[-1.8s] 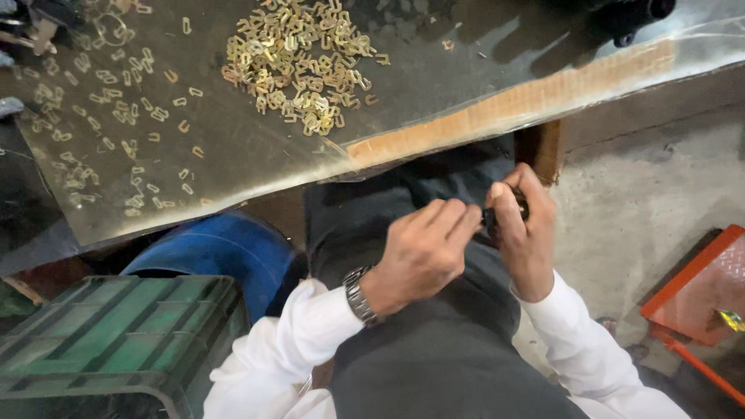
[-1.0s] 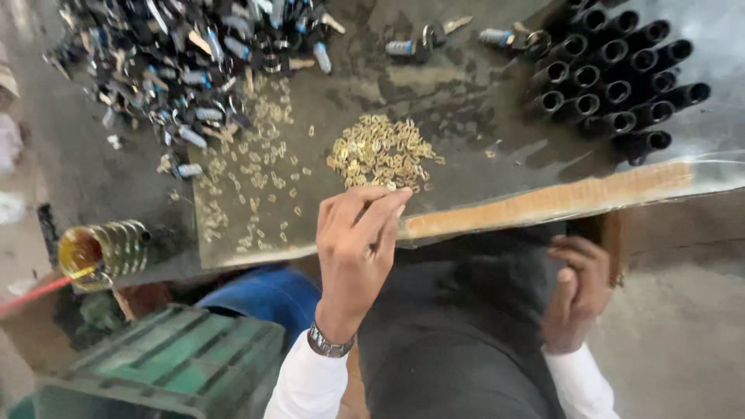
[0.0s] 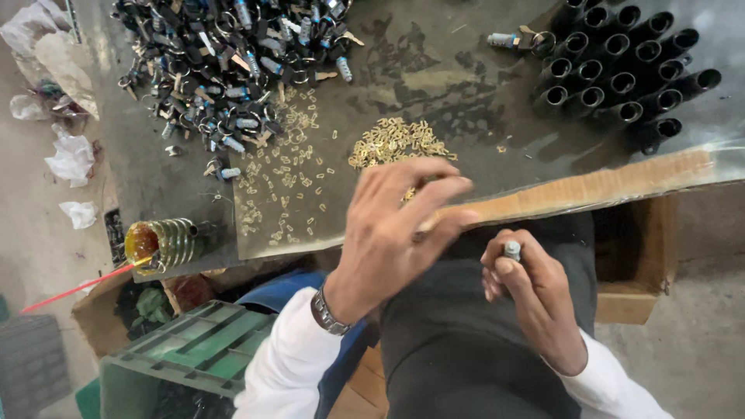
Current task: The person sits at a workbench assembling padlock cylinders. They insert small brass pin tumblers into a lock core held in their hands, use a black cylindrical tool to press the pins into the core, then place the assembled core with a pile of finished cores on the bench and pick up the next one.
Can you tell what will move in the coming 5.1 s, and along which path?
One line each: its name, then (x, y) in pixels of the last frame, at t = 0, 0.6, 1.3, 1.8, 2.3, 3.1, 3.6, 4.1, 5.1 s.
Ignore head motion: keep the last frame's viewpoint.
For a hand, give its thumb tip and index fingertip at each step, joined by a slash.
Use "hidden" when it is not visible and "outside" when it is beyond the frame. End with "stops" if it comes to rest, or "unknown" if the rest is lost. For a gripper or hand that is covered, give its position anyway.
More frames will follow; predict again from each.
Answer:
silver lock core with key: (511, 251) (501, 238) (474, 250) (472, 257) (440, 257) hidden hidden (435, 294) (499, 283)
small brass tumbler plate: hidden hidden (459, 251) (455, 255) (429, 257) hidden hidden hidden hidden
left hand: (478, 226)/(466, 186) (448, 247)/(442, 241) (452, 252)/(449, 240) (447, 259)/(445, 246) (428, 263)/(417, 254) (404, 271)/(422, 257) (420, 282)/(430, 272) (461, 301)/(467, 282) (491, 287)/(503, 281)
right hand: (500, 254)/(487, 252) (514, 254)/(492, 242) (492, 265)/(479, 251) (491, 266)/(494, 253) (465, 269)/(470, 263) (469, 243)/(480, 241) (534, 251)/(542, 249) (635, 194)/(658, 192) (626, 288)/(601, 268)

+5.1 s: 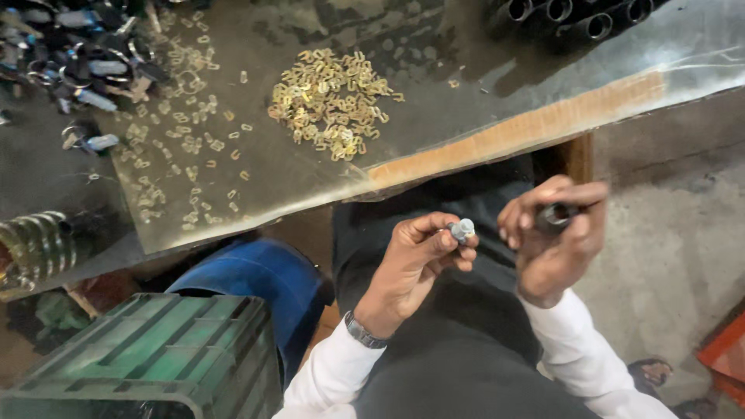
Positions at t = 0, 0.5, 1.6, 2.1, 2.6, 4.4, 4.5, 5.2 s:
silver lock core with key: (462, 230) (482, 231) hidden hidden hidden hidden hidden hidden
black cylindrical lock housing: (556, 216) (522, 232) (569, 172) hidden hidden hidden hidden hidden
left hand: (450, 234)/(461, 226) (466, 236)/(466, 226) (479, 218)/(476, 191) (265, 67)/(251, 65) outside unknown
right hand: (591, 220)/(561, 201) (543, 227)/(542, 217) (623, 173)/(618, 167) (534, 189)/(527, 170) (463, 225)/(458, 211) (360, 228)/(364, 225) (357, 225)/(365, 224) (339, 207)/(354, 207)

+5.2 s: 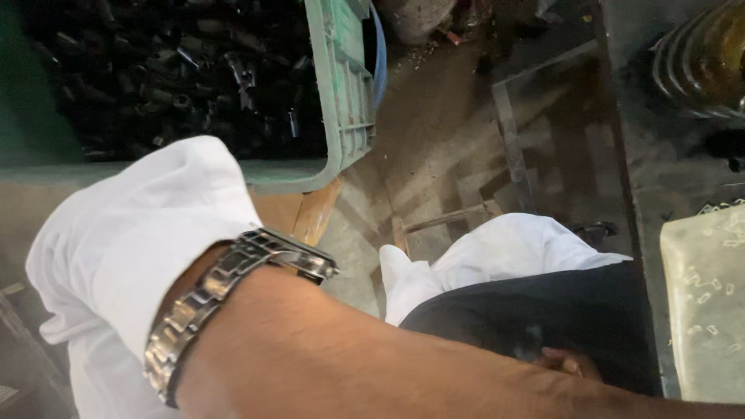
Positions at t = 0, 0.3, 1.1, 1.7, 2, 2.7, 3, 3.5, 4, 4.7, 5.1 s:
right hand: (561, 333)/(545, 328) (565, 339)/(546, 336) (570, 385)/(543, 370) (560, 409)/(541, 391) (561, 406)/(542, 386) (555, 416)/(541, 399) outside outside outside outside outside

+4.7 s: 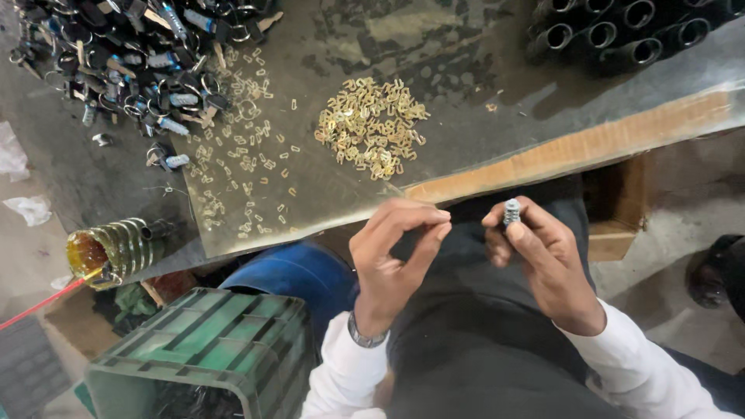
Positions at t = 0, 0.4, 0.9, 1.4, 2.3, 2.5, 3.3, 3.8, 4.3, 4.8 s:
silver lock core with key: (511, 214) (493, 218) (485, 221) (450, 269) (479, 213) (471, 230) (518, 256) (522, 234) hidden hidden
black cylindrical lock housing: hidden hidden hidden hidden outside (586, 235) (561, 244) (555, 235) (569, 260) hidden
small brass tumbler plate: (449, 221) (464, 219) (471, 215) hidden hidden hidden hidden hidden hidden hidden
left hand: (445, 223)/(441, 215) (458, 225)/(450, 205) (464, 222)/(460, 212) (460, 275)/(464, 254) (464, 237)/(481, 201) (471, 242)/(481, 223) (496, 257)/(516, 259) (502, 240)/(496, 227) (545, 273)/(547, 256) (541, 238)/(538, 221)
right hand: (515, 223)/(489, 224) (510, 221)/(479, 234) (494, 228)/(476, 239) (558, 249)/(571, 217) outside/(737, 135) (628, 234)/(611, 216) (592, 218)/(582, 222) (576, 207)/(574, 220) (575, 230)/(578, 250) outside/(679, 286)

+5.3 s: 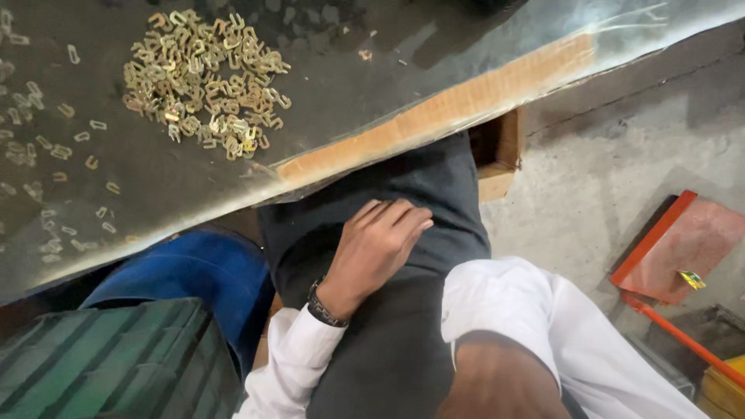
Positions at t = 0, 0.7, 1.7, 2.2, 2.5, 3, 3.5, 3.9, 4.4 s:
silver lock core with key: hidden hidden (387, 274) (388, 231) (385, 214) (378, 219) (384, 208) (376, 217) (377, 220)
left hand: (426, 228)/(424, 218) (247, 64)/(232, 28) (403, 280)/(378, 258) (354, 188)/(287, 119) (328, 187)/(314, 170) (348, 221)/(341, 210) (348, 226)/(339, 216) (355, 223)/(344, 215) (360, 226)/(349, 215)

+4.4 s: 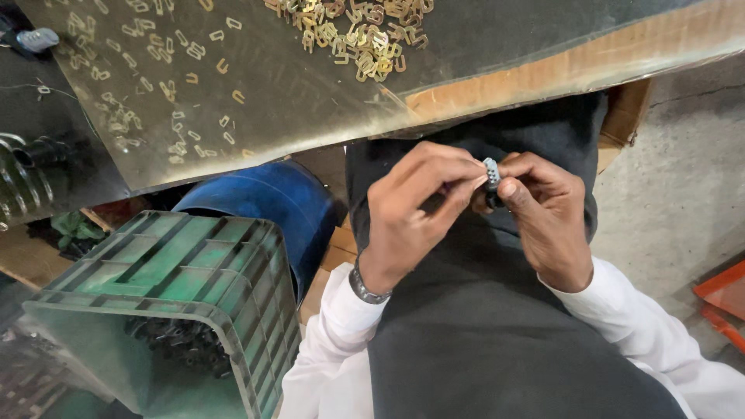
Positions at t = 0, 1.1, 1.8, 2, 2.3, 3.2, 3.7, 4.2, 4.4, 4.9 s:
silver lock core with key: (491, 176) (503, 171) (503, 187) (510, 181) (525, 186) hidden hidden hidden hidden hidden
black cylindrical lock housing: hidden hidden (602, 190) (583, 193) (562, 188) (602, 197) hidden hidden hidden hidden
silver lock core with key: hidden hidden hidden hidden hidden hidden hidden hidden outside (482, 191)
left hand: (479, 179)/(474, 164) (480, 190)/(517, 163) (487, 196)/(499, 203) (492, 192)/(501, 196) (510, 196)/(498, 182) (570, 217)/(591, 178) unknown
right hand: (505, 185)/(492, 186) outside (598, 229)/(599, 164) (623, 195)/(593, 160) (592, 163)/(582, 166) (634, 152)/(618, 167) (665, 100)/(665, 93) (503, 169)/(508, 164) (514, 182)/(536, 148) (486, 202)/(480, 186)

